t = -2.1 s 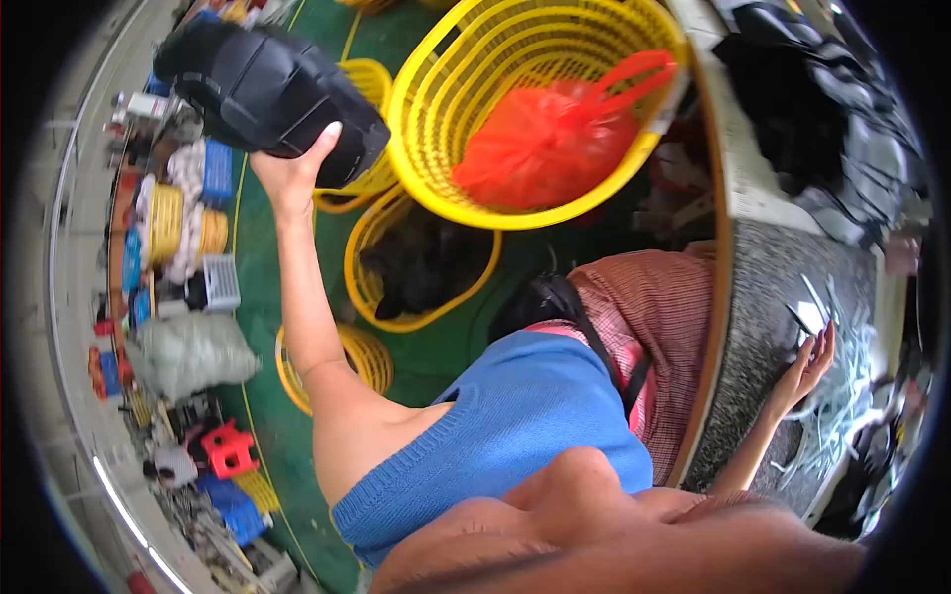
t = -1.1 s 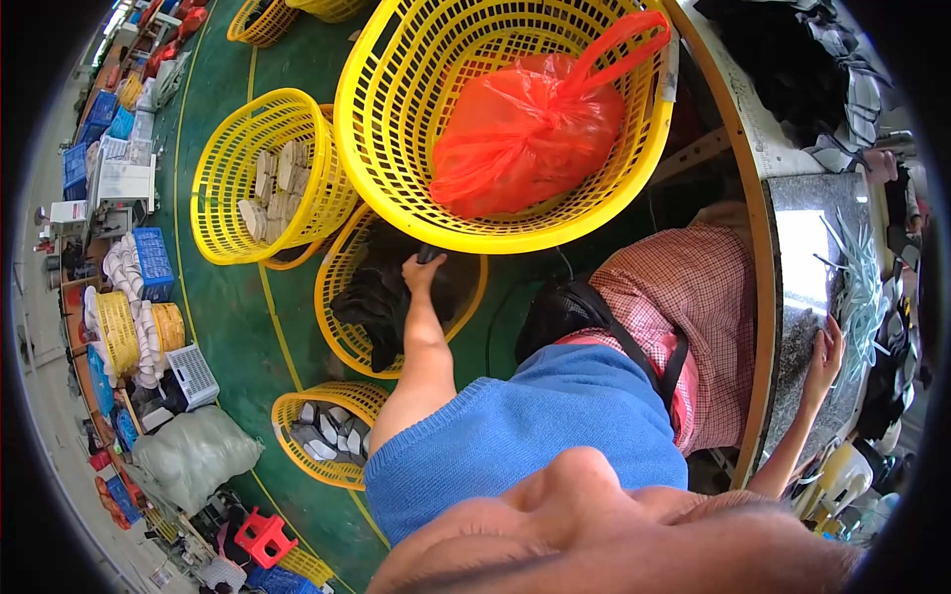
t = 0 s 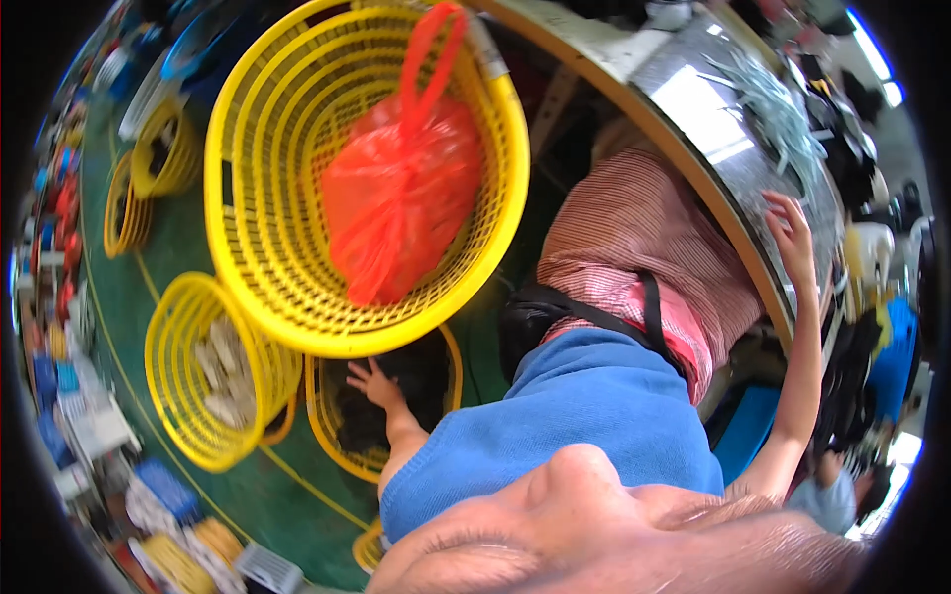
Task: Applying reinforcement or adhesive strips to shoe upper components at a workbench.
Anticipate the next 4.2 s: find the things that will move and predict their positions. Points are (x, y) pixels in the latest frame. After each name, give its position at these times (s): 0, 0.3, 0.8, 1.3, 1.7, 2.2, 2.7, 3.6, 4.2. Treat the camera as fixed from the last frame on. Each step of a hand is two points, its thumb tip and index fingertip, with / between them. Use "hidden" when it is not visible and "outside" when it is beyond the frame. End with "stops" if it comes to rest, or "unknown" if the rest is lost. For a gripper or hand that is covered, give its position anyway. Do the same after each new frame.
black and grey shoe upper piece: hidden hidden hidden outside outside (788, 217) (790, 232) (775, 228) (765, 231)
left hand: (394, 382)/(367, 355) (394, 372)/(366, 345) (486, 360)/(473, 340) (664, 144)/(668, 120) outside outside (783, 232)/(797, 228) (748, 196)/(748, 188) (739, 195)/(735, 184)
right hand: (769, 216)/(765, 198) (756, 180)/(751, 164) outside outside outside (782, 193)/(775, 194) (778, 106)/(781, 108) (770, 221)/(770, 222) (757, 215)/(763, 222)

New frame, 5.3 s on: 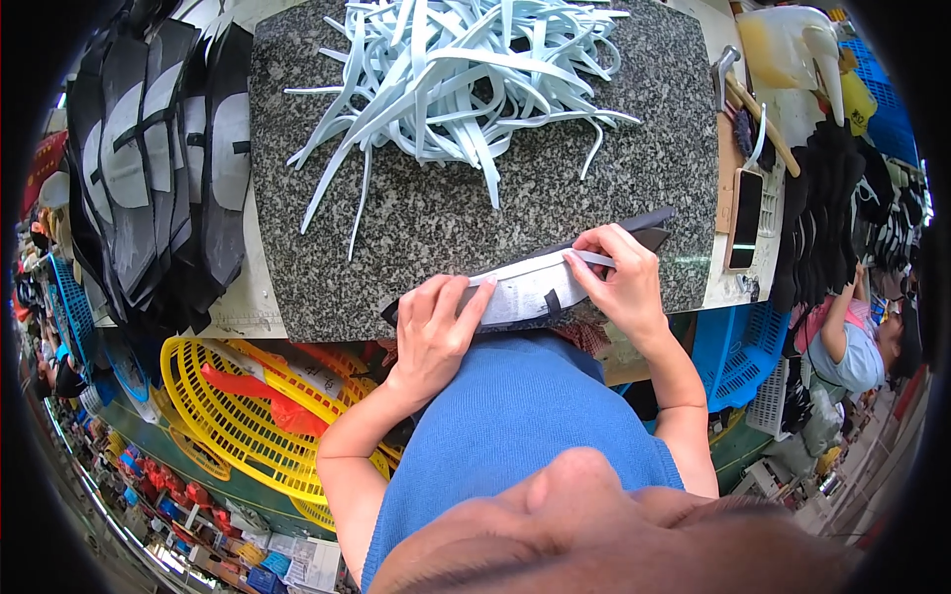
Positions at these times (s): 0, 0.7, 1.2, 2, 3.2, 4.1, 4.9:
black and grey shoe upper piece: (529, 287) (539, 279) (533, 279) (521, 283) (521, 279) (555, 342) (535, 271)
light blue reinforcement strip: (523, 267) (541, 258) (532, 257) (527, 264) (532, 259) (566, 322) (539, 272)
left hand: (465, 316)/(487, 284) (548, 295)/(560, 259) (529, 314)/(539, 293) (497, 308)/(489, 302) (510, 325)/(519, 288) (506, 362)/(536, 336) (507, 317)/(527, 291)
right hand: (570, 255)/(580, 248) (605, 243)/(607, 230) (613, 225)/(624, 219) (532, 314)/(528, 275) (527, 315)/(527, 275) (551, 215)/(506, 289) (563, 265)/(570, 245)

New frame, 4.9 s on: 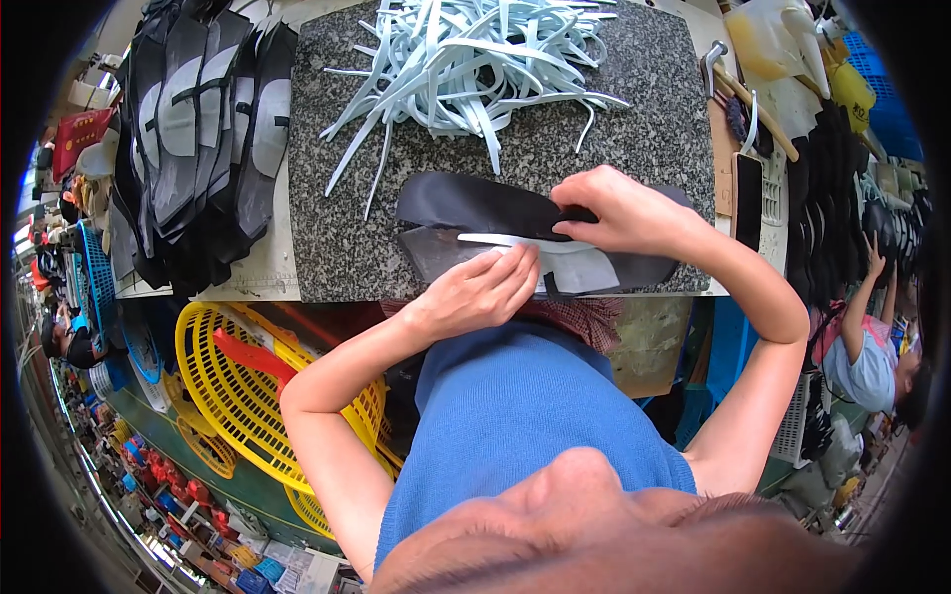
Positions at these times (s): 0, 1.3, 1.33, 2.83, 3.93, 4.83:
black and grey shoe upper piece: (538, 241) (515, 261) (515, 261) (514, 274) (497, 267) (509, 272)
light blue reinforcement strip: (542, 245) (486, 248) (485, 248) hidden hidden hidden
left hand: (510, 288)/(530, 262) (461, 257)/(451, 248) (460, 257)/(450, 247) (447, 266)/(460, 247) (438, 251)/(433, 230) (448, 301)/(460, 264)
right hand: (563, 232)/(570, 215) (534, 270)/(529, 237) (534, 270)/(529, 237) (500, 324)/(482, 257) (496, 269)/(481, 246) (481, 327)/(489, 256)

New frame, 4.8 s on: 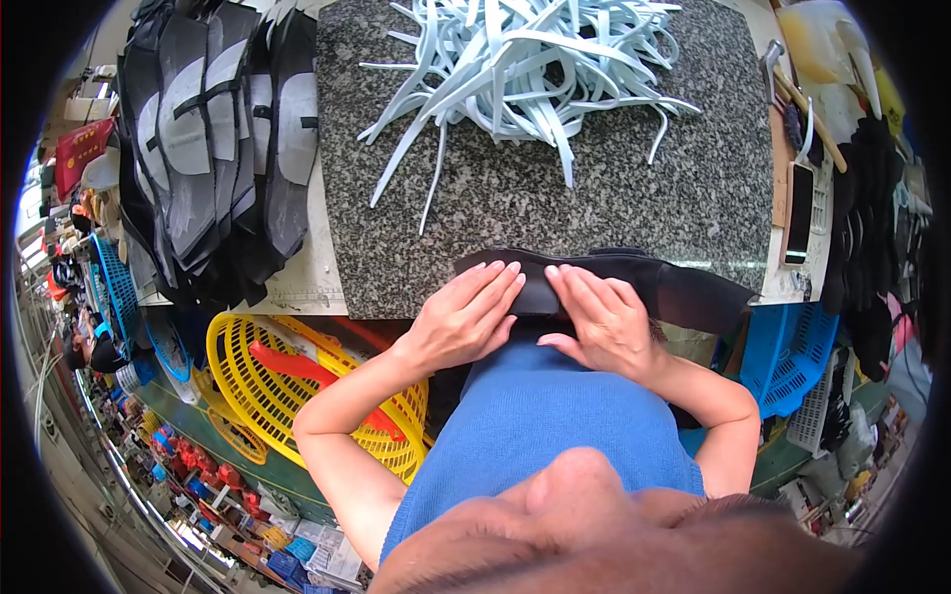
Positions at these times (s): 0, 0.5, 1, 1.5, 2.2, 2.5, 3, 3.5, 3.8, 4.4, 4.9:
black and grey shoe upper piece: (572, 285) (609, 270) (609, 271) (607, 280) (607, 285) (608, 287) (611, 288) (609, 287) (605, 286) (608, 287) (614, 279)
left hand: (508, 314)/(521, 277) (616, 314)/(621, 281) (638, 254)/(629, 253) (623, 292)/(629, 269) (633, 293)/(673, 248) (655, 296)/(685, 244) (667, 290)/(687, 243) (674, 281)/(685, 245) (665, 287)/(684, 244) (666, 287)/(691, 237) (626, 298)/(629, 277)
right hand: (543, 340)/(552, 269) (674, 320)/(676, 314) (670, 257)/(681, 244) (708, 248)/(716, 216) (710, 252)/(686, 243) (721, 248)/(707, 241) (711, 238)/(706, 227) (707, 236)/(696, 223) (703, 235)/(704, 229) (696, 280)/(701, 241) (657, 312)/(663, 262)

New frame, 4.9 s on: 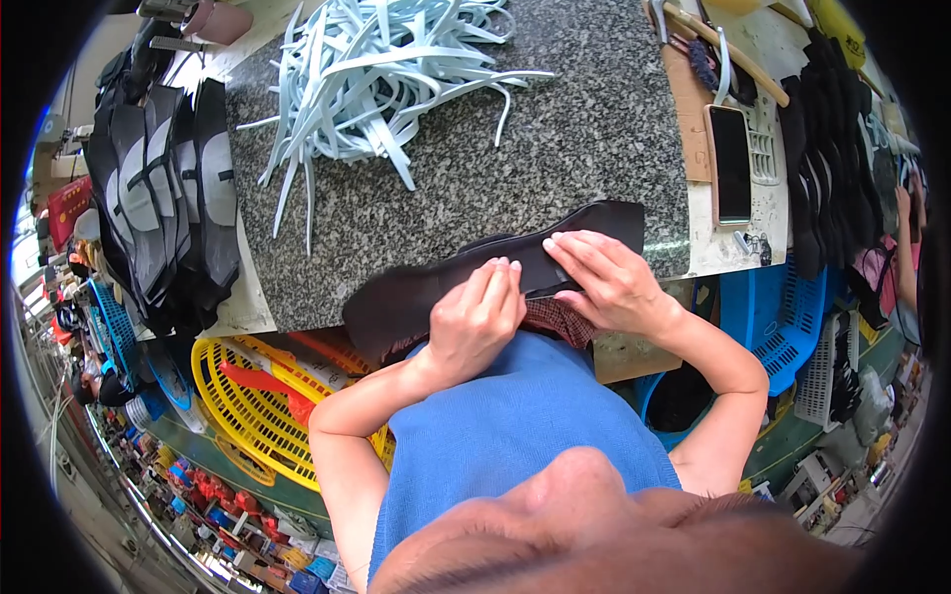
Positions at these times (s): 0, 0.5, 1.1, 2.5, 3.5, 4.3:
black and grey shoe upper piece: (498, 270) (491, 265) (495, 270) (481, 256) (617, 19) (637, 29)
black and grey shoe upper piece: hidden hidden hidden (121, 185) (114, 131) (476, 282)
left hand: (514, 289)/(513, 266) (488, 312)/(489, 286) (493, 307)/(493, 282) (397, 276)/(409, 255) (177, 168)/(124, 180) (505, 274)/(506, 186)
right hand: (559, 299)/(549, 245) (505, 329)/(476, 261) (535, 326)/(528, 253) (512, 285)/(506, 276) (583, 7)/outside outside

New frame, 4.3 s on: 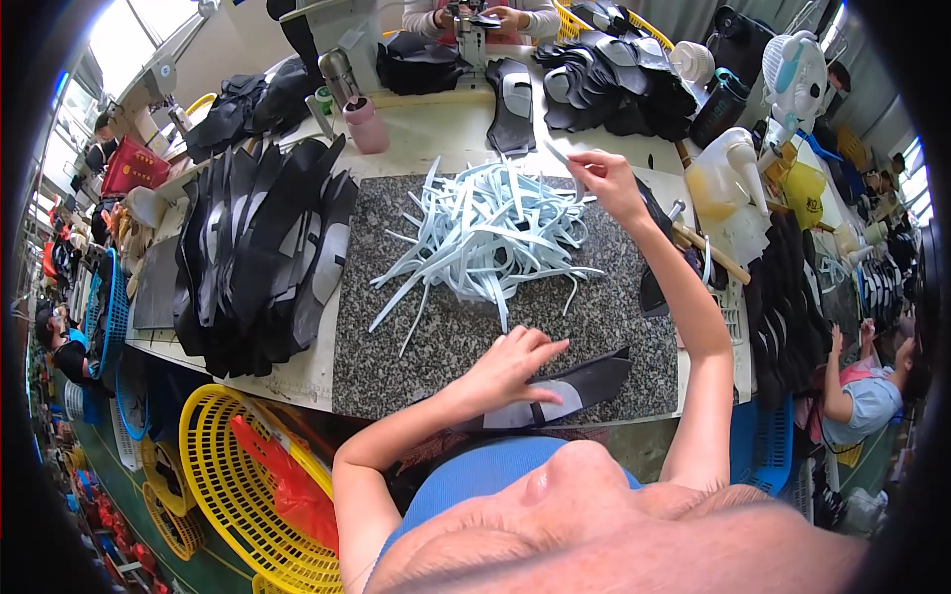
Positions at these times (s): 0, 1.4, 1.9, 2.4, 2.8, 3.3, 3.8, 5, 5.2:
black and grey shoe upper piece: (538, 399) (513, 399) (517, 401) (523, 401) (529, 400) (529, 402) (529, 401) (520, 382) (525, 382)
light blue reinforcement strip: (562, 156) (482, 393) (521, 393) (531, 389) (527, 390) (529, 391) (525, 391) (497, 376) (481, 384)
left hand: (553, 402)/(564, 340) (458, 393)/(448, 386) (477, 419)/(487, 405) (479, 419)/(500, 398) (534, 416)/(541, 390) (540, 418)/(543, 391) (524, 431)/(533, 413) (517, 420)/(529, 394) (517, 421)/(523, 402)
right hand: (568, 169)/(563, 163) (495, 394)/(508, 392) (557, 392)/(560, 384) (569, 385)/(574, 378) (566, 386)/(578, 375) (588, 373)/(594, 366) (594, 363)/(598, 359) (550, 391)/(547, 381) (548, 408)/(542, 392)

